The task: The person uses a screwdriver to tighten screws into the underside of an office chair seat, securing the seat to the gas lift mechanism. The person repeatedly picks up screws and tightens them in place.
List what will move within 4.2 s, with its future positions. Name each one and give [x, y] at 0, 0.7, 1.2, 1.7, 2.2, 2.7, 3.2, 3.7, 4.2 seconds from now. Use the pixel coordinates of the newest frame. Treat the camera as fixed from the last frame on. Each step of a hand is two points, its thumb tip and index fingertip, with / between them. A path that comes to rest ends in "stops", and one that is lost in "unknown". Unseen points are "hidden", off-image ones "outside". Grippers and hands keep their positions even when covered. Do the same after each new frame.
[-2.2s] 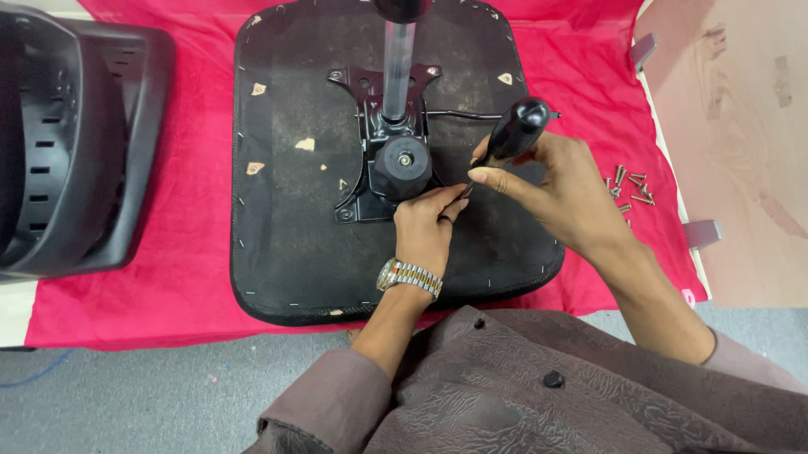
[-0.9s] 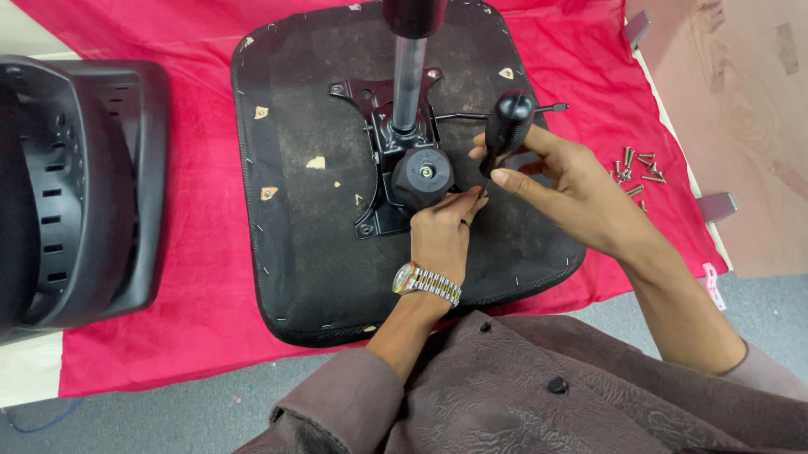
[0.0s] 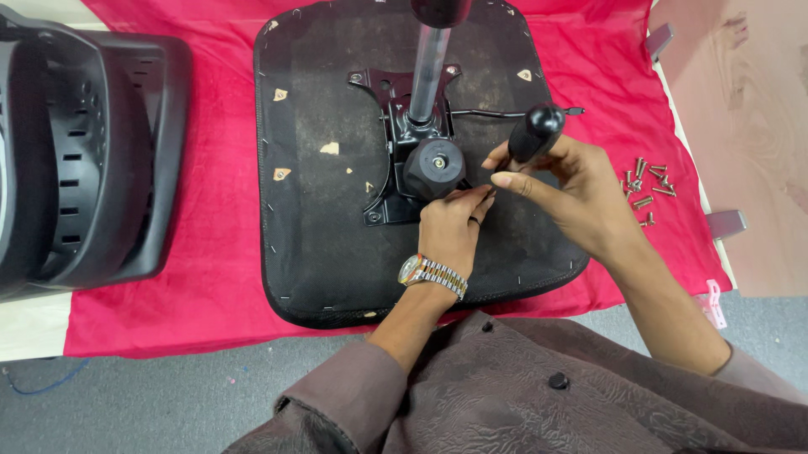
black-handled screwdriver: [526, 141] [552, 142] [546, 134] [550, 148] [559, 143] [546, 136] [531, 140] [534, 137] [551, 149]
right hand: [498, 183]/[499, 163] [506, 181]/[509, 159] [513, 177]/[512, 152] [519, 186]/[505, 157] [518, 183]/[516, 135] [498, 175]/[514, 161] [501, 185]/[499, 163] [512, 180]/[498, 161] [518, 187]/[496, 152]

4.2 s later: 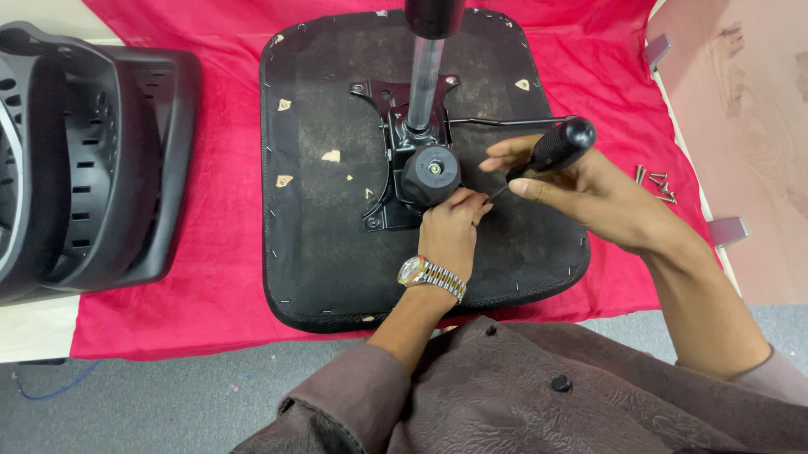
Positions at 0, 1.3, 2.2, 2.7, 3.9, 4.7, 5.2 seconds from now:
black-handled screwdriver: [549, 151] [526, 146] [532, 142] [523, 141] [554, 147] [558, 176] [553, 144]
left hand: [489, 203]/[486, 199] [489, 206]/[486, 205] [491, 208]/[490, 198] [493, 204]/[490, 201] [493, 203]/[488, 199] [494, 204]/[492, 200] [498, 202]/[495, 182]
right hand: [516, 188]/[496, 154] [506, 190]/[498, 158] [494, 185]/[501, 174] [509, 181]/[493, 160] [527, 180]/[513, 149] [522, 201]/[506, 164] [509, 176]/[519, 167]

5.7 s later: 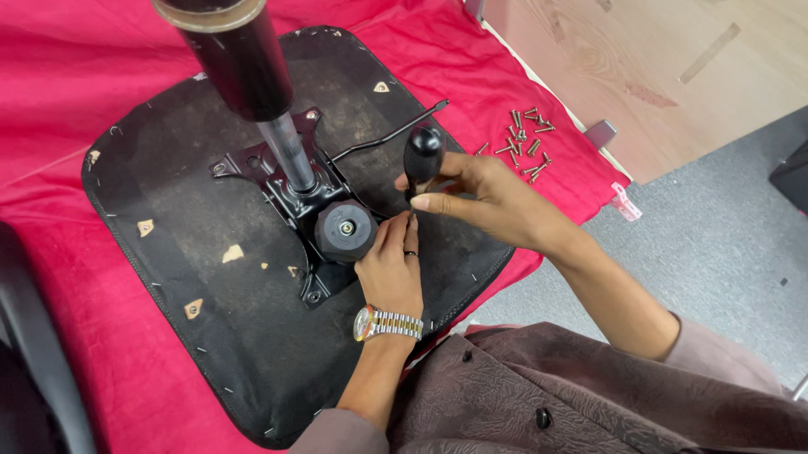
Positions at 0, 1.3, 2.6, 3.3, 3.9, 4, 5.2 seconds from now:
black-handled screwdriver: [420, 163] [442, 174] [393, 181] [419, 180] [431, 173] [429, 190] [448, 169]
left hand: [412, 221]/[407, 214] [404, 229]/[401, 220] stops
right hand: [418, 207]/[403, 180] [419, 221]/[398, 172] [391, 232]/[376, 205] [403, 239]/[384, 209] [406, 230]/[397, 206] [416, 247]/[386, 220] [411, 224]/[416, 199]

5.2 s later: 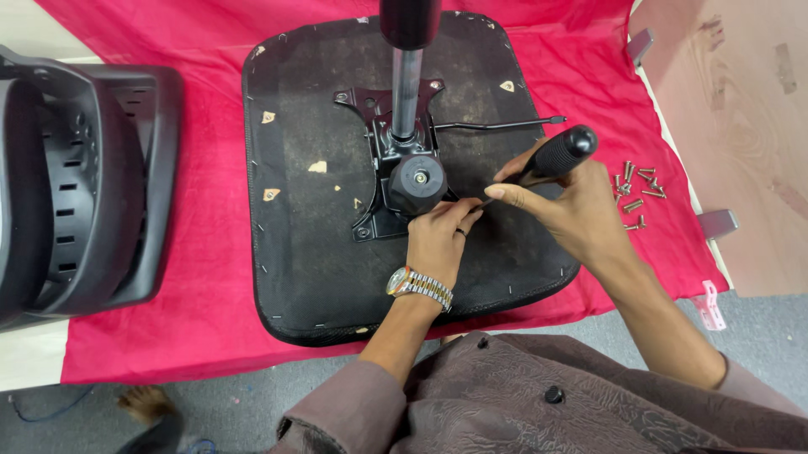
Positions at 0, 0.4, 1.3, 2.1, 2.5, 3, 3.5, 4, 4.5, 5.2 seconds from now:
black-handled screwdriver: [549, 159] [527, 172] [512, 171] [504, 194] [485, 150] [504, 147] [515, 164] [508, 168] [497, 163] [499, 161]
right hand: [494, 194]/[508, 178] [492, 207]/[487, 186] [481, 208]/[488, 182] [474, 223]/[478, 197] [480, 197]/[467, 169] [484, 191]/[479, 159] [478, 202]/[480, 177] [471, 203]/[478, 181] [481, 204]/[479, 174] [476, 199]/[478, 171]

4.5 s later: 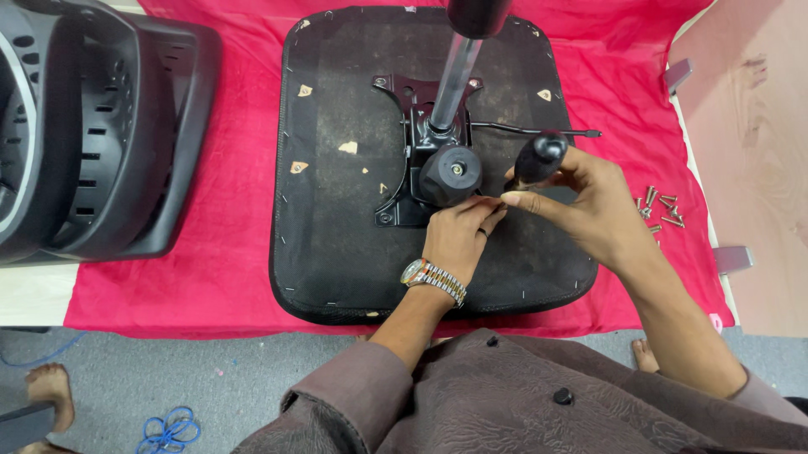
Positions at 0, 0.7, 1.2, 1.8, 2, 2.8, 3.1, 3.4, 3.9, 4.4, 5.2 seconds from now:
black-handled screwdriver: [533, 164] [535, 162] [560, 165] [559, 183] [535, 170] [546, 162] [558, 160] [563, 158] [573, 162] [547, 174] [525, 183]
right hand: [512, 203]/[513, 173] [507, 197]/[513, 170] [509, 200]/[520, 184] [518, 214]/[505, 185] [497, 207]/[506, 185] [519, 197]/[527, 172] [518, 192]/[526, 171] [539, 193]/[533, 166] [544, 200]/[534, 162] [505, 202]/[521, 182] [494, 212]/[516, 191]

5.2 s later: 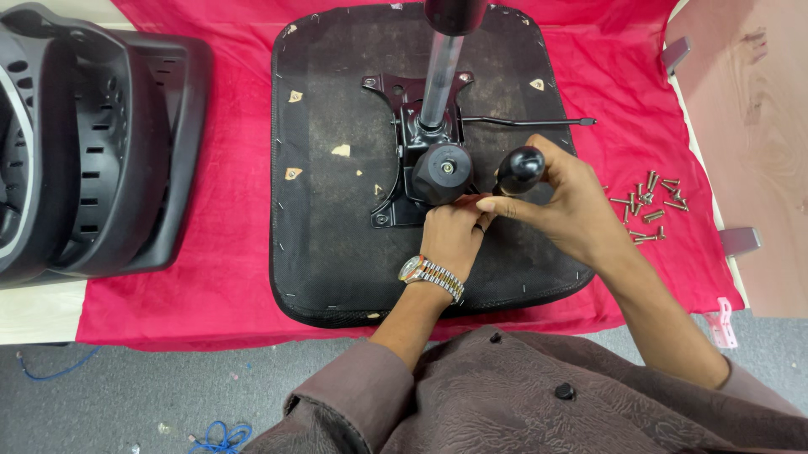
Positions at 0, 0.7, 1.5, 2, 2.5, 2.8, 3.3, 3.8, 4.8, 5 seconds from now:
black-handled screwdriver: [515, 175] [534, 149] [528, 166] [517, 154] [487, 162] [492, 164] [495, 155] [517, 145] [515, 164] [502, 162]
right hand: [486, 206]/[507, 184] [499, 190]/[508, 171] [484, 199]/[492, 168] [487, 190]/[506, 162] [500, 193]/[487, 167] [501, 205]/[486, 173] [485, 194]/[494, 161] [503, 185]/[495, 148] [494, 198]/[502, 168] [490, 201]/[489, 174]

